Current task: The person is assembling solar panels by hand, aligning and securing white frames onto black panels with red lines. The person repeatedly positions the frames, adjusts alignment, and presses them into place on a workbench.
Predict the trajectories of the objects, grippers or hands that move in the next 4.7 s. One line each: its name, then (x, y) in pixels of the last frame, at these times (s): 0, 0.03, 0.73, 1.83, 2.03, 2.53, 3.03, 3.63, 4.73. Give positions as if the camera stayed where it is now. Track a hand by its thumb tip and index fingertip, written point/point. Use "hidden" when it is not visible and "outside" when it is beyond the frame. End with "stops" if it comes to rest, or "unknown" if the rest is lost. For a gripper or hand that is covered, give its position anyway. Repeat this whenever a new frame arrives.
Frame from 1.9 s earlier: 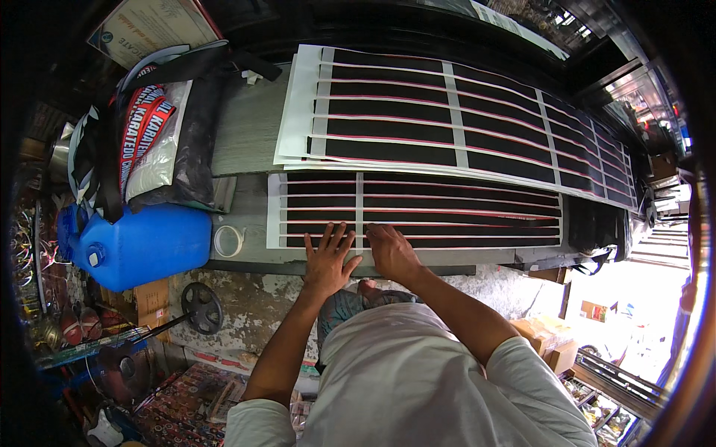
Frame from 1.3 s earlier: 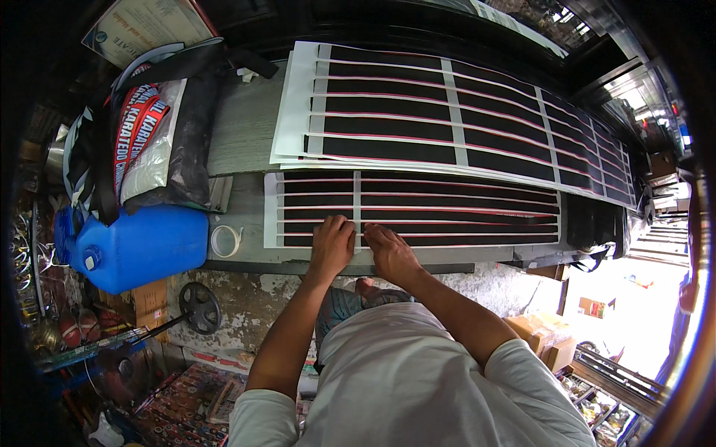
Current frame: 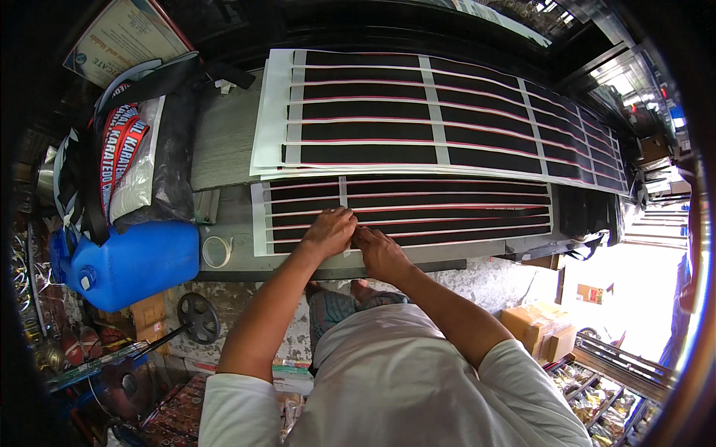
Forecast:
left hand: (346, 237)/(348, 224) (345, 237)/(347, 224) (275, 249)/(272, 236) (275, 230)/(272, 218) stops
right hand: (366, 255)/(355, 239) (366, 255)/(355, 238) (355, 248)/(344, 232) (385, 217)/(384, 205) stops

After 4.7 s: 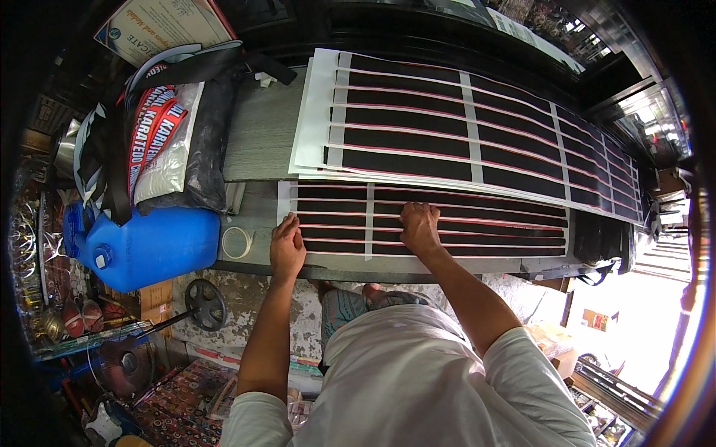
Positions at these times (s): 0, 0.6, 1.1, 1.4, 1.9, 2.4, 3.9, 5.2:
left hand: (296, 231)/(296, 217) (297, 231)/(296, 219) (303, 234)/(295, 217) (310, 233)/(301, 217) (362, 243)/(359, 227) (366, 249)/(359, 226) (366, 226)/(370, 214) (306, 226)/(300, 203)
right hand: (407, 225)/(404, 217) (408, 225)/(405, 214) (389, 249)/(390, 228) (391, 247)/(390, 227) (384, 248)/(381, 228) (383, 249)/(378, 228) (384, 249)/(380, 228) (403, 241)/(402, 222)

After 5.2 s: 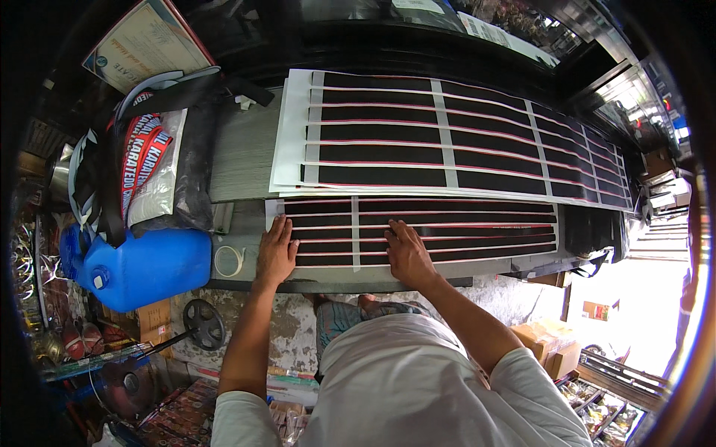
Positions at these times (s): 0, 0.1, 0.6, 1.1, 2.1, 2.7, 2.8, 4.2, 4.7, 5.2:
left hand: (295, 241)/(289, 219) (298, 243)/(291, 220) (345, 248)/(333, 223) (355, 243)/(349, 222) unknown
right hand: (391, 251)/(389, 232) (392, 251)/(389, 232) (389, 250)/(386, 231) (374, 229)/(373, 216) (367, 219)/(374, 210) (369, 219)/(376, 211) (369, 219)/(376, 210) (372, 245)/(364, 224) stops

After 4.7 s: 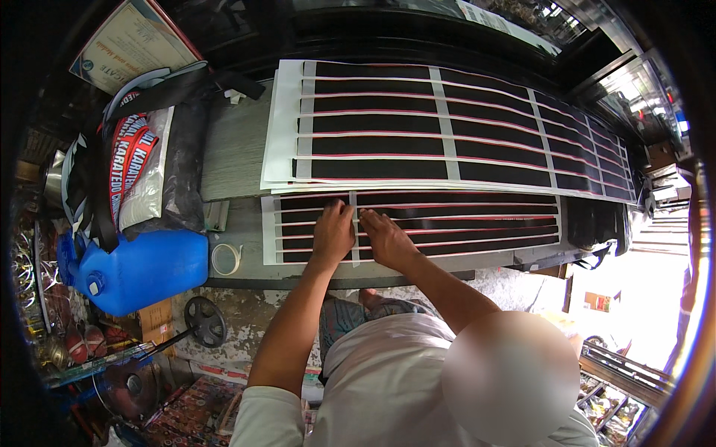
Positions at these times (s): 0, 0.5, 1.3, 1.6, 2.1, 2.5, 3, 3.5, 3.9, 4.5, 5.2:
left hand: (348, 224)/(349, 211) (353, 219)/(354, 207) (275, 252)/(268, 241) (288, 235)/(279, 216) (306, 232)/(297, 208) (325, 238)/(309, 208) (353, 238)/(335, 207) (353, 231)/(338, 204) stops
right hand: (373, 239)/(363, 218) (372, 236)/(359, 222) (424, 282)/(416, 274) (433, 282)/(423, 274) (432, 273)/(424, 265) (422, 268)/(413, 259) (417, 265)/(409, 257) (388, 205)/(390, 191) (379, 203)/(381, 194) (376, 193)/(380, 180) (378, 192)/(380, 176)

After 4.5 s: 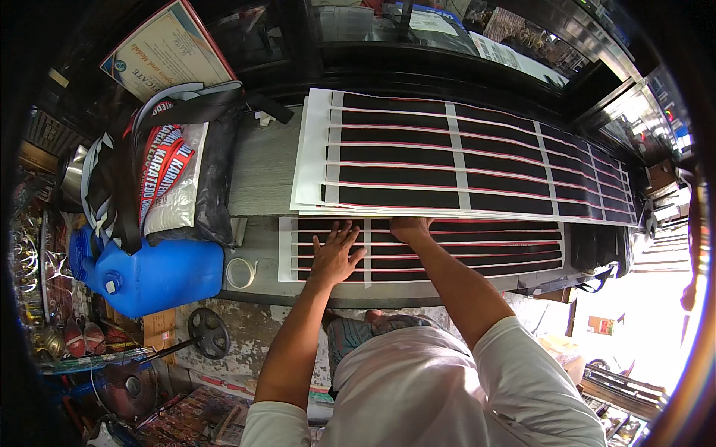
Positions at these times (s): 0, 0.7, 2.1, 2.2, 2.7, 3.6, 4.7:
left hand: (365, 251)/(356, 228) (367, 254)/(357, 227) (373, 261)/(361, 231) (372, 260)/(361, 231) (356, 234)/(360, 224) (368, 232)/(368, 219) (354, 223)/(357, 211)
right hand: (390, 218)/(394, 206) (392, 217)/(394, 202) (378, 255)/(377, 233) (379, 255)/(377, 234) (384, 243)/(376, 230) (387, 248)/(378, 231) (387, 250)/(377, 229)

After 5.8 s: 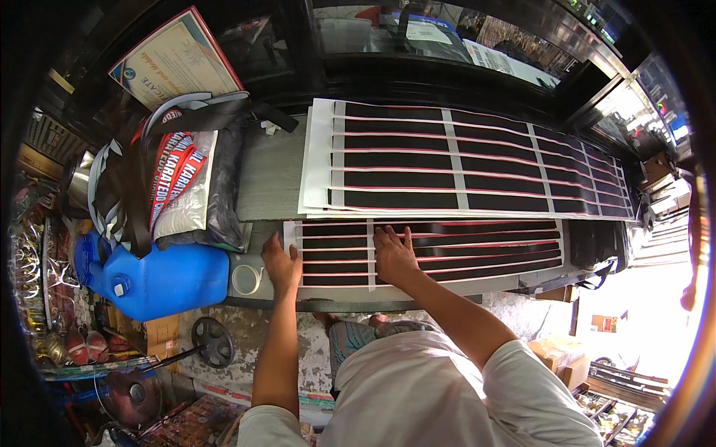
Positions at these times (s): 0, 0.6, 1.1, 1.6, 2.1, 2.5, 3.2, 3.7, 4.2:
left hand: (290, 247)/(274, 233) (313, 236)/(300, 223) (312, 240)/(299, 221) stops
right hand: (381, 259)/(376, 235) (379, 250)/(381, 229) (416, 224)/(416, 212) (415, 224)/(413, 214) (397, 214)/(394, 204) (398, 215)/(395, 206) (401, 222)/(398, 215) stops

